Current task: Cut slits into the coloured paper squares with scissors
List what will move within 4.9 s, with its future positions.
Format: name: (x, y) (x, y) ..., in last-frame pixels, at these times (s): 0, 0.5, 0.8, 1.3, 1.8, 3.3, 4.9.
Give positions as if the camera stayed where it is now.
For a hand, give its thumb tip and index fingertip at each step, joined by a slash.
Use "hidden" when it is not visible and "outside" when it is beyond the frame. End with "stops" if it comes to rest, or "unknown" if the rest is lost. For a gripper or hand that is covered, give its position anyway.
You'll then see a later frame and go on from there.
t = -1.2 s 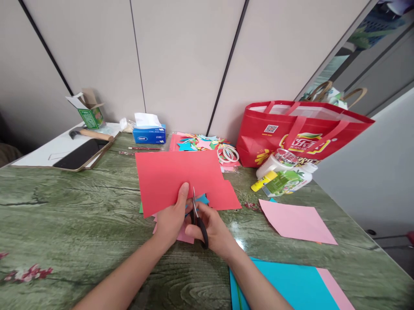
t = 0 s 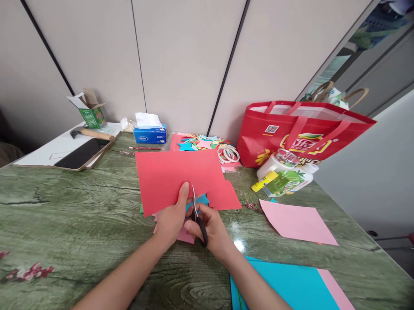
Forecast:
right hand: (183, 227)/(188, 220) (185, 230)/(189, 213) (186, 230)/(189, 214) (187, 228)/(188, 216) (187, 232)/(188, 215) (187, 230)/(198, 215) (186, 225)/(192, 211)

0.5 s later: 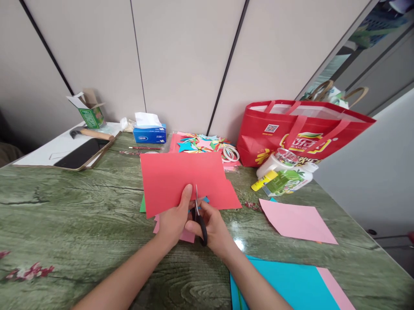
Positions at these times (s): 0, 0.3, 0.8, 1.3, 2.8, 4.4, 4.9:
right hand: (185, 230)/(189, 213) (186, 229)/(189, 213) (186, 228)/(187, 215) (187, 232)/(188, 215) (187, 229)/(198, 214) (186, 224)/(192, 211) (187, 222)/(195, 211)

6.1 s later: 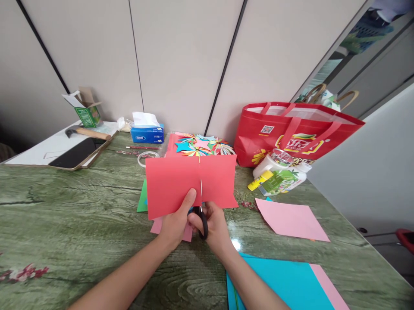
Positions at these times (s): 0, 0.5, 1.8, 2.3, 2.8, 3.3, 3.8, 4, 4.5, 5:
black-handled scissors: (202, 213) (202, 212) (203, 208) (227, 194) (246, 193) (240, 194) (237, 202) (238, 201) (236, 194) (235, 196)
red paper sheet: (189, 183) hidden hidden (199, 177) (222, 192) (232, 189) stops
red paper sheet: hidden hidden hidden (169, 179) (175, 179) (174, 179) (216, 188) (213, 193) (215, 177) (200, 182)
right hand: (184, 218)/(196, 212) (186, 217)/(196, 209) (191, 208)/(191, 204) (217, 192)/(222, 186) (237, 190)/(242, 184) (232, 187)/(237, 183) (241, 183)/(223, 183) (236, 181)/(224, 182) (224, 189)/(231, 182) (225, 187)/(230, 185)

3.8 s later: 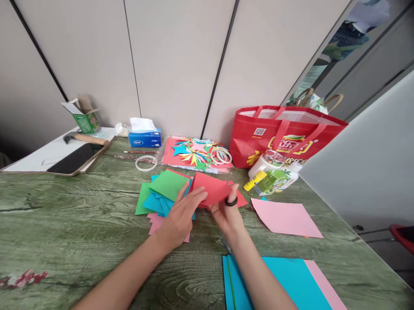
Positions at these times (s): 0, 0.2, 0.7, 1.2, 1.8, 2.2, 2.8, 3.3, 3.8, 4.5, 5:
black-handled scissors: (231, 201) (232, 201) (230, 194) (230, 196) (235, 196) (223, 193) (200, 202) stops
red paper sheet: (210, 189) (208, 193) (210, 178) (195, 183) (203, 177) (194, 163) (189, 160) (189, 167) stops
left hand: (191, 207)/(207, 196) (187, 204)/(203, 206) (199, 200)/(197, 180) (190, 191)/(189, 182) (211, 189)/(208, 180) (197, 171)/(196, 165) (196, 165)/(196, 165) (198, 175)/(195, 173) stops
right hand: (235, 183)/(217, 183) (231, 182)/(219, 183) (219, 189)/(225, 183) (220, 188)/(225, 186) (225, 188)/(234, 188) (214, 189)/(217, 186) (188, 207)/(189, 201) (193, 201)/(196, 196) (193, 204)/(195, 198) (190, 208)/(195, 199) (191, 208)/(194, 198)

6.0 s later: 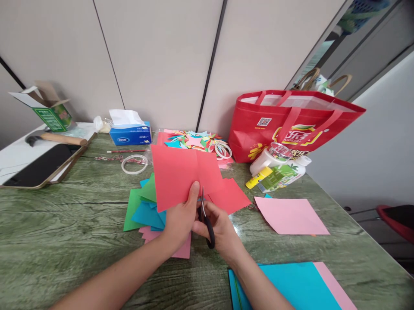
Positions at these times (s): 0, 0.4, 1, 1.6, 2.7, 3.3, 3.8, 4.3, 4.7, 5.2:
red paper sheet: (186, 176) (186, 175) (187, 175) (187, 175) (189, 178) (189, 179) (189, 179) (188, 178) (193, 181) (193, 181)
left hand: (195, 183)/(192, 180) (196, 183)/(195, 183) (196, 183)/(195, 185) (196, 183)/(196, 187) (196, 185)/(193, 183) (196, 185)/(195, 186) (197, 185)/(197, 189) (194, 185)/(193, 182) (195, 187)/(192, 183) (196, 187)/(196, 190)
right hand: (191, 231)/(194, 213) (192, 229)/(193, 214) (192, 229)/(194, 217) (191, 228)/(194, 220) (191, 229)/(194, 214) (191, 226)/(194, 218) (192, 225)/(195, 220) stops

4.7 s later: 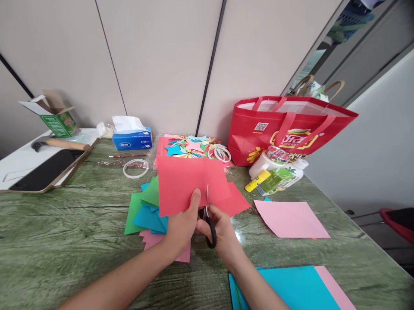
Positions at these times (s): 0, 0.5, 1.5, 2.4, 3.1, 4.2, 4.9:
black-handled scissors: (208, 217) (207, 216) (209, 215) (210, 215) (210, 214) (224, 205) (234, 205)
red paper sheet: (193, 184) (193, 184) hidden (195, 188) (195, 189) (191, 214) (208, 185)
right hand: (193, 226)/(196, 216) (194, 225)/(194, 215) (195, 222)/(197, 214) (196, 222)/(201, 217) (196, 220)/(200, 220) (214, 202)/(209, 194) (227, 192)/(226, 189)

